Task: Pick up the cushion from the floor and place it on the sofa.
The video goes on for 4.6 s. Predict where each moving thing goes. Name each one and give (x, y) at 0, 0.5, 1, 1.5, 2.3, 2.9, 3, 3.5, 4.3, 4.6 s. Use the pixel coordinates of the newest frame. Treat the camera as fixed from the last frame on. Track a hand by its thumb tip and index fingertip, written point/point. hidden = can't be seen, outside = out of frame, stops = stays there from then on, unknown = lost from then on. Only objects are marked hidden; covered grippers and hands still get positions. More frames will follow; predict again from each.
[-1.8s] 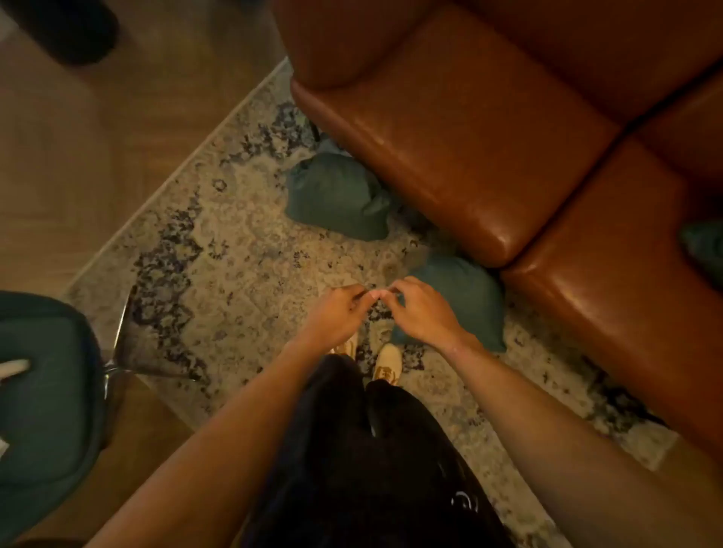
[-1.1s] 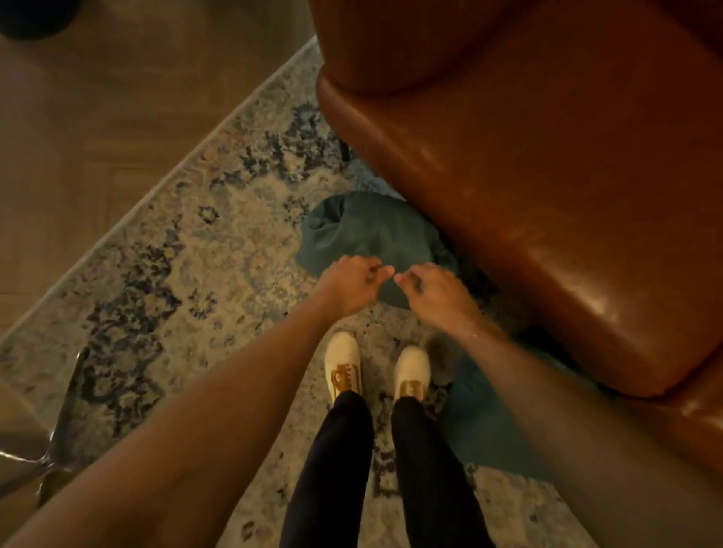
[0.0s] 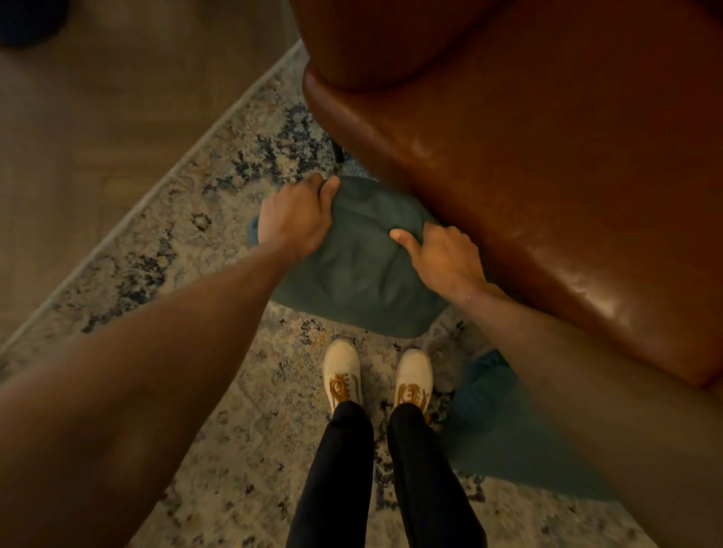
teal cushion: (359, 258) (413, 169) (605, 77) (677, 85) (693, 75) (665, 45) stops
left hand: (332, 176)/(317, 196) outside outside outside outside outside outside outside outside (581, 480)/(576, 489)
right hand: (396, 227)/(424, 244) (613, 1)/(648, 92) outside outside outside outside outside outside outside (662, 543)/outside

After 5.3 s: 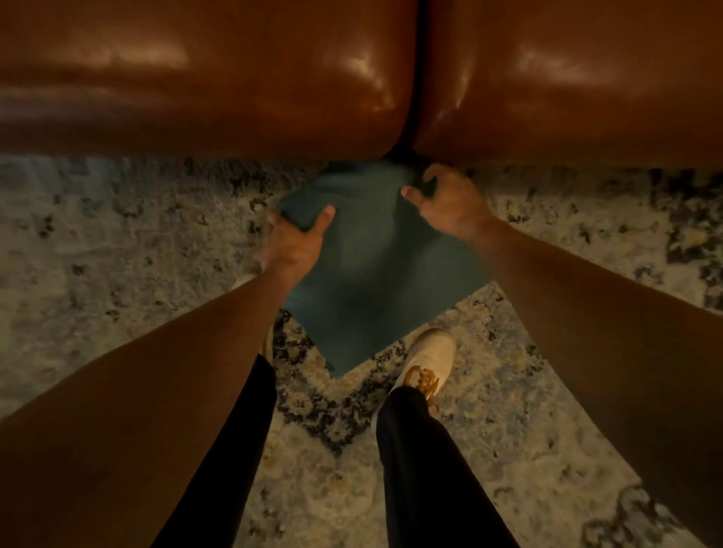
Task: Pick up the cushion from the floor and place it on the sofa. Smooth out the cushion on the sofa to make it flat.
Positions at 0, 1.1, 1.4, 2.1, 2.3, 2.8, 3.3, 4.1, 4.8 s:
teal cushion: (373, 260) (439, 321) hidden hidden hidden hidden hidden hidden hidden
left hand: (327, 207)/(272, 212) (323, 195)/(307, 229) unknown
right hand: (402, 187)/(423, 179) (526, 258)/(553, 278) unknown

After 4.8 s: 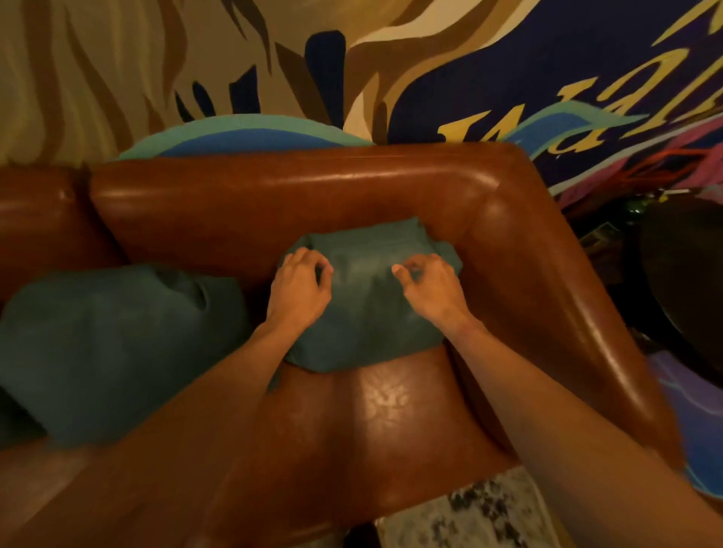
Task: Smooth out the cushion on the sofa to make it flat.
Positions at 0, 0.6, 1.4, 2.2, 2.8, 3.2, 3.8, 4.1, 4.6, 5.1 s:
teal cushion: (367, 296) (372, 290) (356, 295) (354, 295) (361, 295) (358, 293) (354, 287) stops
left hand: (325, 271)/(324, 274) (331, 246)/(314, 249) (306, 254)/(297, 261) (279, 257)/(290, 265) (283, 274)/(286, 278) (256, 289)/(261, 278) (237, 264)/(238, 256) (235, 258)/(229, 251) (227, 257)/(226, 244) (230, 244)/(221, 233)
right hand: (394, 267)/(399, 272) (407, 240)/(422, 240) (397, 249)/(411, 257) (392, 245)/(404, 254) (299, 276)/(288, 266) (296, 276)/(291, 273) (276, 261)/(277, 253) (261, 262)/(262, 253) (267, 245)/(265, 247) (271, 251)/(275, 241)

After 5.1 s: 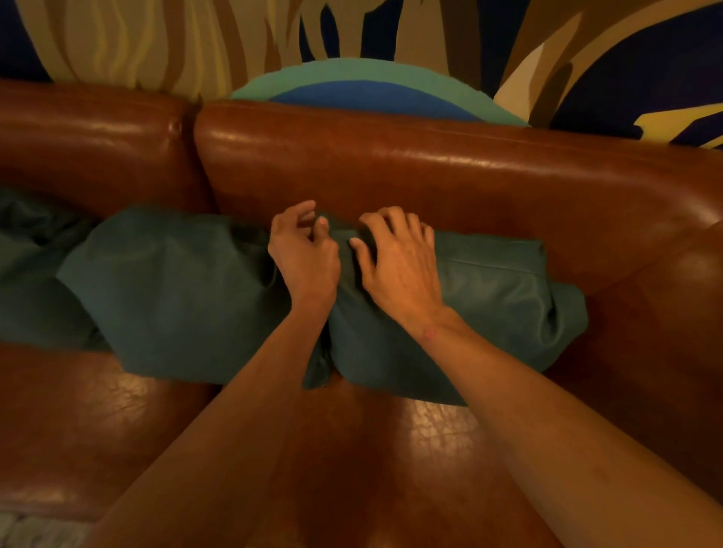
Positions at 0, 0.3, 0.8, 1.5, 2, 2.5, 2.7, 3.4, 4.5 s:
left hand: (316, 219)/(310, 203) (310, 224)/(305, 207) (257, 201)/(263, 217) (315, 196)/(329, 226) (375, 200)/(358, 231) (457, 236)/(452, 242) (514, 257)/(517, 248) (555, 272)/(561, 258) (554, 274)/(557, 262)
right hand: (360, 239)/(368, 227) (376, 244)/(385, 231) (401, 231)/(402, 238) (393, 233)/(395, 243) (403, 240)/(405, 241) (478, 250)/(470, 241) (551, 268)/(543, 253) (597, 288)/(594, 286) (639, 266)/(637, 271)

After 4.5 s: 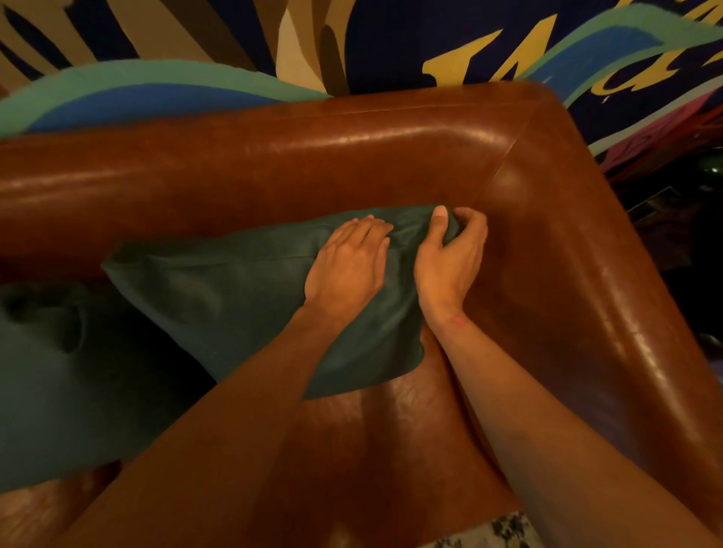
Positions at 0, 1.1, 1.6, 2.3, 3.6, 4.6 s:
left hand: (381, 240)/(382, 227) (365, 221)/(373, 215) (349, 220)/(342, 212) (314, 205)/(306, 220) (253, 247)/(236, 250) (318, 230)/(298, 225)
right hand: (445, 211)/(450, 215) (446, 175)/(442, 226) (418, 181)/(424, 221) (388, 177)/(405, 211) (258, 247)/(269, 232) (345, 210)/(348, 216)

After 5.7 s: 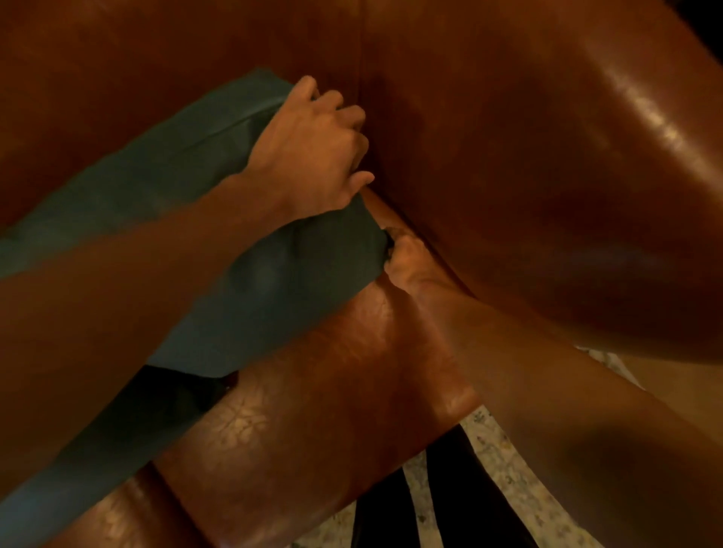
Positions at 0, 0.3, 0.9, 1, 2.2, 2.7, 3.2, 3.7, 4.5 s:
teal cushion: (226, 232) (224, 236) (215, 229) (216, 229) (169, 260) (179, 254) (187, 249) (195, 244) (220, 222)
left hand: (374, 170)/(340, 162) (362, 150)/(328, 156) (344, 88)/(313, 110) (348, 92)/(321, 114) (111, 228)/(64, 192) unknown
right hand: (392, 256)/(385, 237) (396, 248)/(392, 238) (401, 247)/(401, 245) (400, 247)/(401, 245) (281, 129)/(272, 87) unknown

